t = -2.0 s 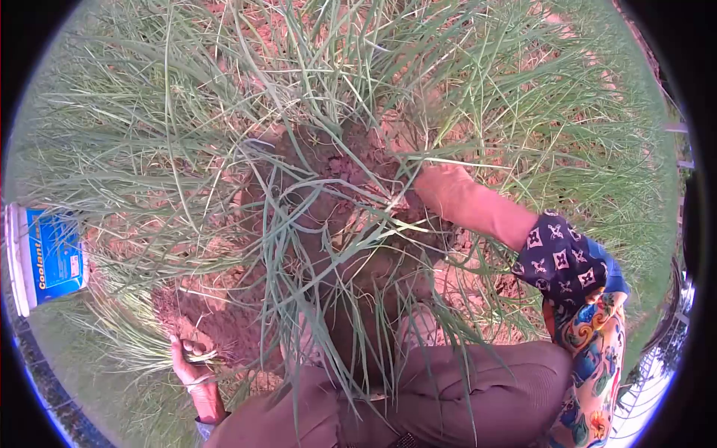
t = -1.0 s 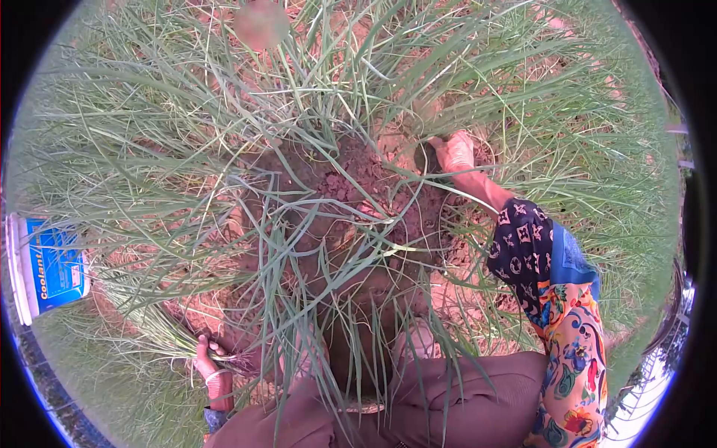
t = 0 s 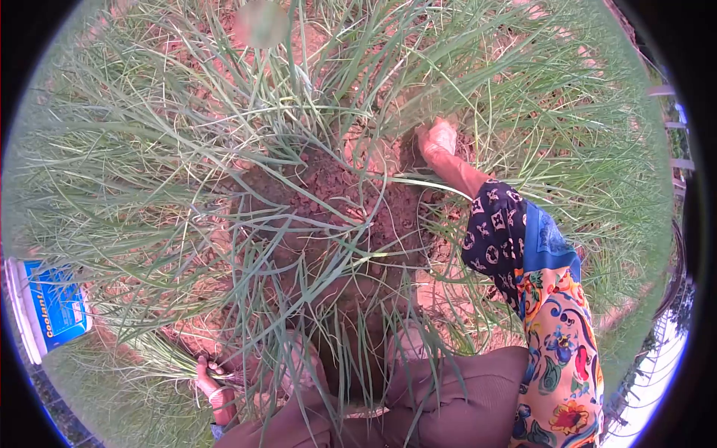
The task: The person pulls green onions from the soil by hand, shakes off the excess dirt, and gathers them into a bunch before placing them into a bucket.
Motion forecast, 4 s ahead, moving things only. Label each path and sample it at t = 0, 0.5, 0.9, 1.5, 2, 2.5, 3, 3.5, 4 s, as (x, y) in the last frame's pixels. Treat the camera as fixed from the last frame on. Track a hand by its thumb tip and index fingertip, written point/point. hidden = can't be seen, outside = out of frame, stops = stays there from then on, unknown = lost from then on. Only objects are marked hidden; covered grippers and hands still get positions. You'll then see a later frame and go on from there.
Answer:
large bunch of green onions: (177, 364) (177, 361) (178, 362) (177, 361) (173, 364) (119, 354) (131, 402) (181, 384) (165, 364)
handful of green onions: (435, 108) (432, 101) (440, 104) (450, 97) (518, 69) (79, 331) hidden hidden hidden
handful of green onions: hidden hidden hidden hidden hidden hidden hidden (446, 80) (438, 95)
left hand: (199, 355)/(204, 358) (200, 355)/(206, 356) (199, 354)/(205, 355) (200, 356)/(204, 360) (197, 358)/(200, 356) (154, 345)/(163, 324) (139, 388)/(145, 386) (201, 370)/(204, 371) (184, 351)/(184, 349)
right hand: (417, 129)/(428, 123) (408, 115)/(414, 111) (422, 113)/(421, 118) (425, 113)/(435, 115) (485, 65)/(482, 74) (174, 387)/(137, 342) (434, 149)/(439, 152) (435, 115)/(433, 107) (417, 125)/(425, 122)

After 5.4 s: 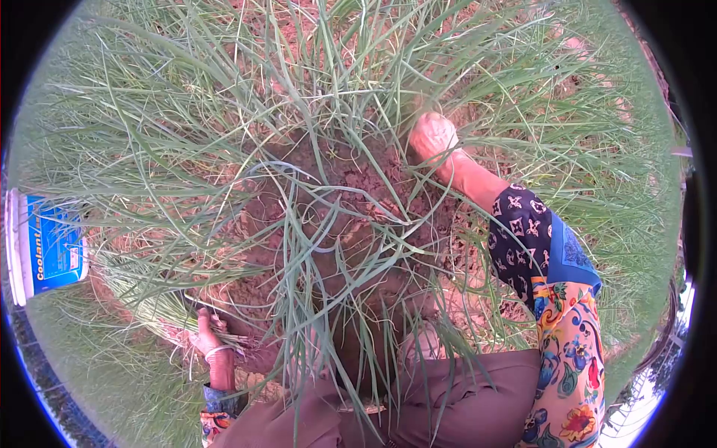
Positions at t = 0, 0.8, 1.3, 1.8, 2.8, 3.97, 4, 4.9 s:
handful of green onions: (431, 99) (455, 105) (446, 101) (430, 105) (398, 86) (383, 100) (388, 97) (425, 60)
right hand: (420, 140)/(421, 139) (438, 132)/(442, 134) (431, 135)/(438, 130) (404, 143)/(410, 140) (390, 123)/(398, 115) (367, 142)/(373, 139) (369, 141)/(375, 139) (393, 83)/(384, 96)

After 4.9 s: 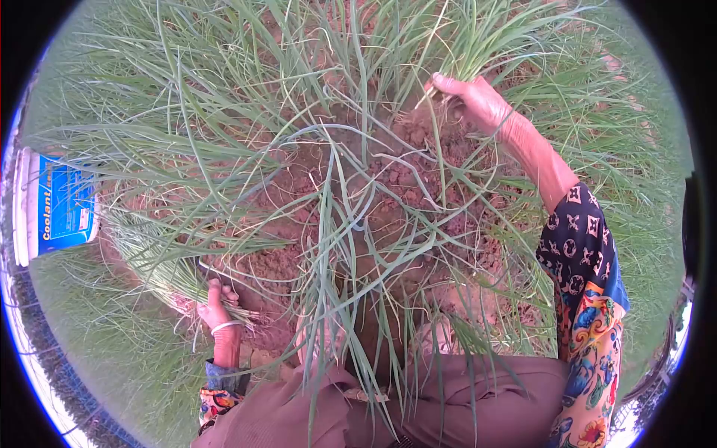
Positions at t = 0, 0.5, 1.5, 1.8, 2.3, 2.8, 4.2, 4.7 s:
large bunch of green onions: (186, 289) (153, 323) (188, 284) stops
handful of green onions: (470, 54) (128, 270) hidden hidden hidden hidden hidden hidden
handful of green onions: hidden hidden (404, 69) (476, 90) (452, 53) (457, 72) (460, 58) (415, 37)
left hand: (213, 283)/(213, 283) (192, 345)/(190, 268) (219, 277)/(216, 270) (217, 276)/(216, 270) (218, 277)/(211, 270) (217, 278)/(212, 272) (219, 278)/(211, 272) (220, 280)/(219, 274)
right hand: (438, 71)/(427, 82) (243, 332)/(254, 304) (398, 112)/(401, 106) (450, 123)/(450, 121) (433, 80)/(435, 80) (441, 90)/(446, 88) (435, 76)/(441, 87) (398, 71)/(410, 70)

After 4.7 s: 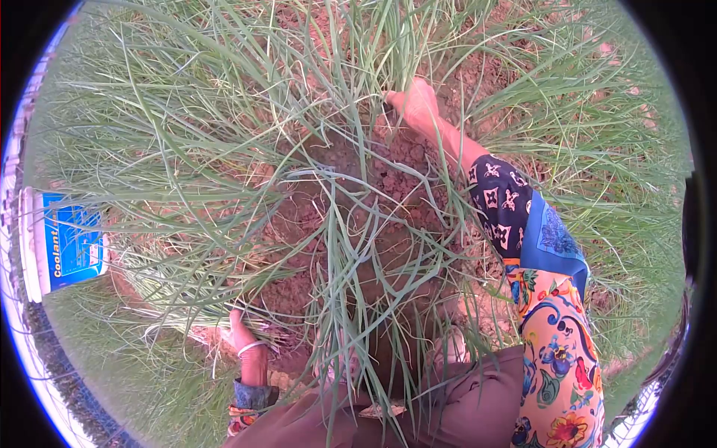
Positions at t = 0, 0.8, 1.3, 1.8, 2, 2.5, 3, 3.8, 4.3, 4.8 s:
large bunch of green onions: (211, 317) (194, 339) (165, 348) (164, 371) (190, 360) (194, 345) (195, 342) (199, 345) stops
handful of green onions: (401, 58) (496, 4) (141, 326) hidden hidden hidden hidden hidden hidden hidden
handful of green onions: hidden hidden hidden hidden (414, 73) (404, 81) (402, 88) (379, 90) (356, 95) (341, 105)
left hand: (238, 308)/(235, 303) (214, 324)/(215, 321) (200, 364)/(203, 312) (171, 359)/(175, 355) (203, 344)/(208, 338) (213, 330)/(216, 326) (212, 329)/(217, 324) (212, 333)/(220, 326) stops
right hand: (387, 96)/(399, 91) (467, 23)/(464, 33) (260, 366)/(254, 345) (421, 109)/(429, 108) (403, 96)/(411, 91) (392, 107)/(391, 110) (387, 117)/(395, 122) (372, 105)/(377, 111) (345, 140)/(363, 132) (333, 147)/(338, 143)

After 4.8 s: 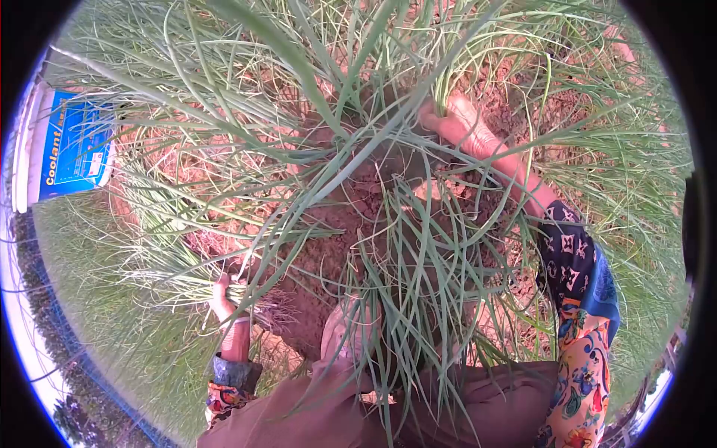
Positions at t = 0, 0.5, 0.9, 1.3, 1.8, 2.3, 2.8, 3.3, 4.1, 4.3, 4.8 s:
handful of green onions: (444, 76) (412, 80) (416, 67) (371, 97) (355, 100) (433, 73) (378, 86) (363, 114) (358, 109) (338, 113) (307, 131)
right hand: (423, 114)/(425, 112) (402, 135)/(397, 123) (399, 113)/(405, 115) (394, 143)/(394, 133) (373, 138)/(374, 126) (403, 105)/(411, 102) (373, 123)/(388, 115) (361, 152)/(371, 154) (349, 153)/(356, 137) (339, 156)/(344, 142) (334, 156)/(336, 145)

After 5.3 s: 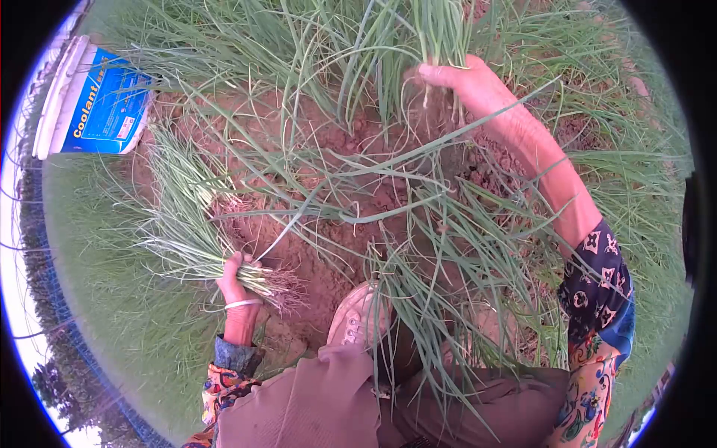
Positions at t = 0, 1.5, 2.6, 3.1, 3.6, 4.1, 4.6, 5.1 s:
large bunch of green onions: (211, 262) (182, 180) stops
left hand: (235, 256)/(240, 255) (223, 234)/(207, 223) (330, 260)/(339, 240) (205, 103)/(214, 102) (227, 113)/(235, 112) (219, 115)/(226, 113) (197, 141)/(202, 141) (283, 133)/(292, 123)
right hand: (421, 71)/(415, 78) (544, 343)/(556, 321) (576, 183)/(565, 133) (422, 5)/outside (449, 127)/(453, 128) (400, 146)/(405, 146) (371, 132)/(378, 134) (379, 136)/(386, 136)

